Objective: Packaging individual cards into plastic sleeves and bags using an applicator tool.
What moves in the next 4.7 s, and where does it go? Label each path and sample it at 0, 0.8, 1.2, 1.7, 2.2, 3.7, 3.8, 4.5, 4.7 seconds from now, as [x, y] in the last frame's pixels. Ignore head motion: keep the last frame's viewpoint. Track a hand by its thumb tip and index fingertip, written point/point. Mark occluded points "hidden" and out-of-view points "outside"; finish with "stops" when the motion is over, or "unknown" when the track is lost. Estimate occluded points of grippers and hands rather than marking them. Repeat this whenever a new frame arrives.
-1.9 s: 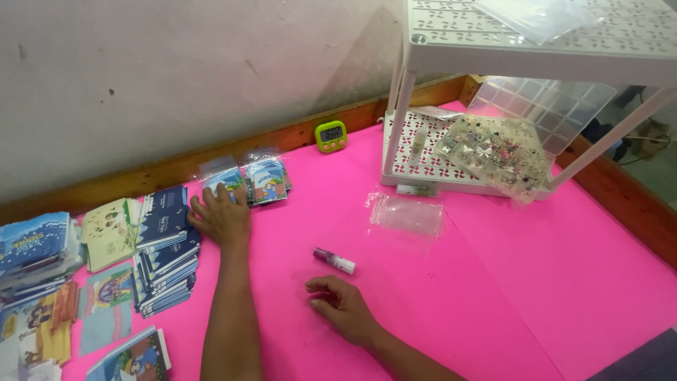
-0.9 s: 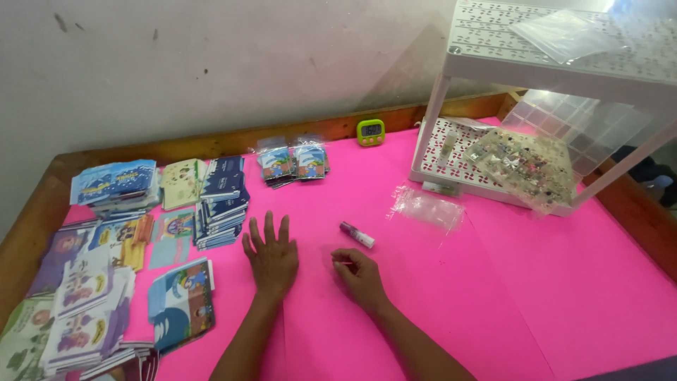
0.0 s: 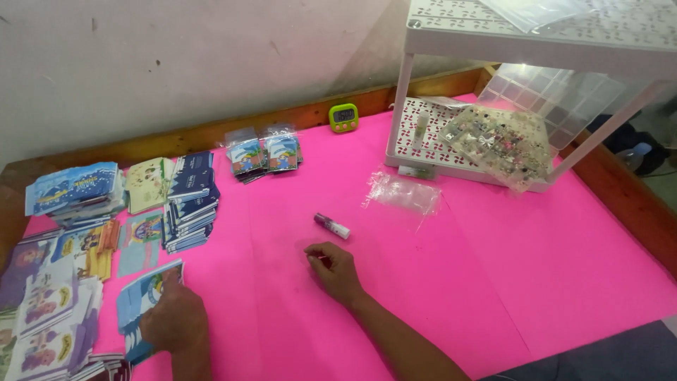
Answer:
purple and white glue stick: [332, 225] [332, 225] [332, 225] [332, 225] [332, 225] [322, 245] [319, 246] [309, 242] [317, 237]
blue cartoon envelope card with white inside: [148, 300] [262, 264] [314, 270] [316, 266] [315, 270] [323, 280] [322, 280] [323, 278] [327, 276]
left hand: [169, 280]/[170, 269] [238, 257]/[235, 247] [303, 249]/[310, 242] [290, 244]/[295, 248] [292, 252]/[300, 253] [299, 255]/[294, 221] [291, 253]/[288, 218] [294, 255]/[292, 217] [295, 256]/[298, 224]
right hand: [312, 258]/[306, 251] [324, 248]/[319, 243] [330, 245]/[331, 224] [333, 250]/[326, 235] [327, 267]/[326, 272] [326, 245]/[329, 231] [322, 247]/[326, 232] [309, 241]/[305, 227] [316, 238]/[314, 224]

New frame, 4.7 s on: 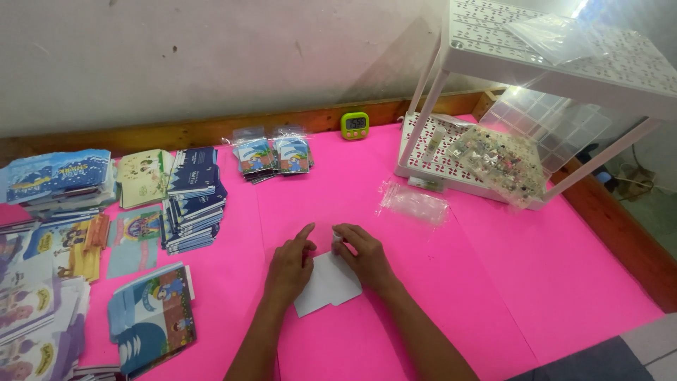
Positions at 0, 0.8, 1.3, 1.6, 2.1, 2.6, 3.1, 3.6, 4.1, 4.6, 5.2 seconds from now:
purple and white glue stick: [337, 241] [353, 241] [362, 252] [366, 265] [374, 267] [377, 245] [389, 220] [376, 227] [371, 232] stops
blue cartoon envelope card with white inside: [326, 283] [334, 279] [334, 280] [333, 279] [333, 279] [334, 278] [338, 277] stops
left hand: [305, 260]/[312, 228] [324, 267]/[327, 262] [325, 265]/[327, 260] [324, 265]/[327, 257] [328, 263]/[326, 252] [326, 263]/[325, 255] [322, 268]/[334, 253] [328, 271]/[339, 251] stops
right hand: [335, 242]/[334, 228] [350, 241]/[350, 226] [357, 255]/[360, 241] [363, 271]/[365, 259] [370, 276]/[374, 261] [379, 249]/[382, 241] [383, 225]/[386, 217] [373, 233]/[376, 225] [371, 229]/[371, 226] [370, 265]/[355, 266] [356, 272]/[347, 263]

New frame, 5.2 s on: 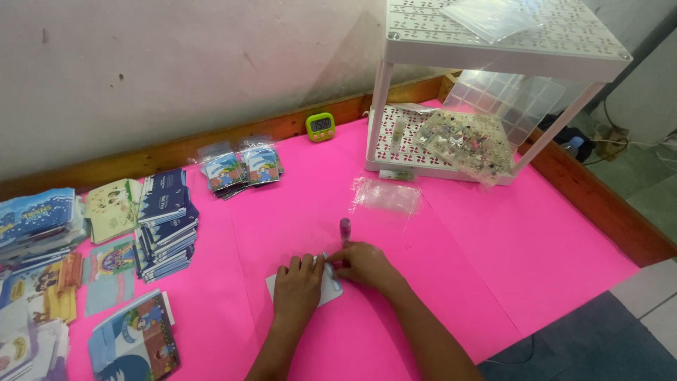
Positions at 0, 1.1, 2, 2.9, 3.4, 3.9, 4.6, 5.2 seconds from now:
blue cartoon envelope card with white inside: [322, 284] [316, 282] [310, 283] [322, 280] [322, 280] [323, 287] [302, 255] [296, 257]
left hand: [310, 272]/[318, 255] [298, 273]/[293, 273] [266, 265]/[277, 255] [309, 275]/[307, 270] [317, 305]/[316, 258] [314, 286]/[312, 256] [292, 263]/[282, 237] [290, 266]/[295, 256]
right hand: [336, 274]/[327, 266] [339, 278]/[324, 257] [337, 278]/[323, 259] [332, 273]/[330, 252] [330, 276]/[329, 252] [320, 273]/[326, 251] [316, 264]/[319, 267] [372, 225]/[380, 209]

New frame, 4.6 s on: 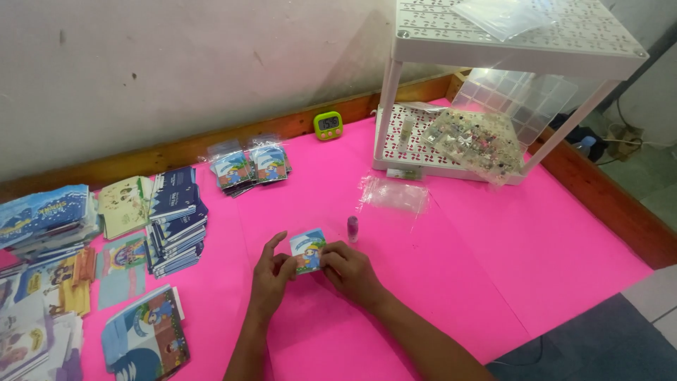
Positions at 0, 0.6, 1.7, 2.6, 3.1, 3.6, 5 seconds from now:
blue cartoon envelope card with white inside: [308, 252] [302, 254] [301, 257] [294, 255] [302, 266] [300, 270] [290, 256]
clear plastic sleeve: hidden [394, 198] [349, 228] [315, 251] [318, 272] [325, 292] [321, 298]
left hand: [298, 260]/[288, 234] [296, 263]/[301, 253] [295, 261]/[304, 258] [291, 262]/[297, 263] [300, 274]/[297, 279] [299, 270]/[293, 280] [289, 264]/[274, 239]
right hand: [322, 261]/[325, 264] [378, 223]/[386, 207] [361, 223]/[365, 224] [315, 263]/[318, 270] [308, 275]/[315, 238] [321, 258]/[320, 256] [311, 269]/[316, 253]

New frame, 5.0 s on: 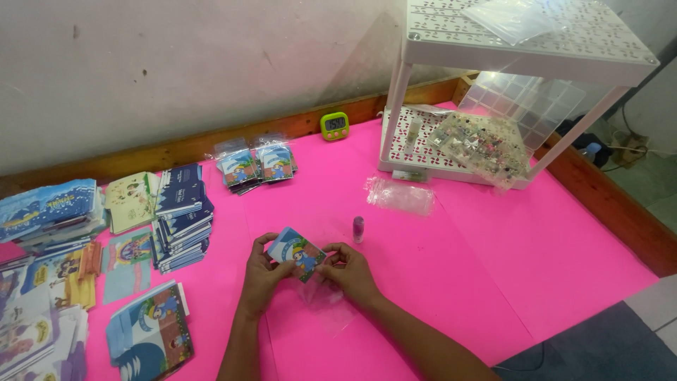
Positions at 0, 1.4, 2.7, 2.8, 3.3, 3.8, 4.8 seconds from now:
left hand: [295, 263]/[280, 238] [287, 258]/[275, 234] [289, 263]/[279, 232] [289, 263]/[280, 232] [287, 264]/[279, 233] [292, 267]/[285, 234] [301, 264]/[299, 257]
right hand: [317, 269]/[322, 253] [320, 264]/[319, 269] [321, 266]/[319, 265] [321, 266]/[320, 266] [321, 266]/[321, 267] [322, 266]/[319, 268] [327, 263]/[324, 258]

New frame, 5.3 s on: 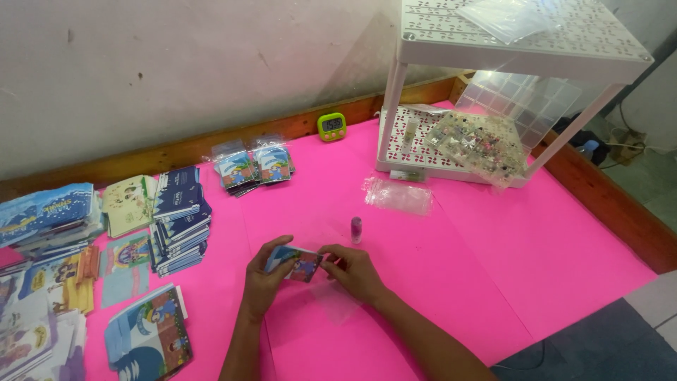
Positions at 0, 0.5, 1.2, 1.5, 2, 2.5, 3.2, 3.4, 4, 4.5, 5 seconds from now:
blue cartoon envelope card with white inside: [294, 264] [298, 267] [300, 280] [304, 279] [307, 288] [307, 261] [309, 265] [311, 266] [321, 273] [321, 267] [299, 254]
clear plastic sleeve: [332, 294] [334, 296] [333, 299] [330, 313] [329, 313] [318, 289] [314, 274] [312, 271] [317, 267] [316, 257] [296, 252]
left hand: [292, 262]/[291, 240] [298, 266]/[294, 261] [298, 273]/[294, 242] [303, 273]/[297, 237] [304, 278]/[303, 237] [298, 257]/[295, 238] [297, 261]/[288, 254] [285, 258]/[286, 251] [297, 263]/[299, 257] [301, 266]/[288, 233] [298, 261]/[283, 233]
right hand: [323, 264]/[318, 255] [322, 266]/[319, 261] [319, 275]/[319, 267] [324, 288]/[317, 265] [321, 285]/[312, 266] [325, 262]/[327, 239] [321, 269]/[316, 255] [319, 271]/[314, 258] [321, 269]/[315, 254] [322, 265]/[320, 250] [323, 267]/[321, 252]

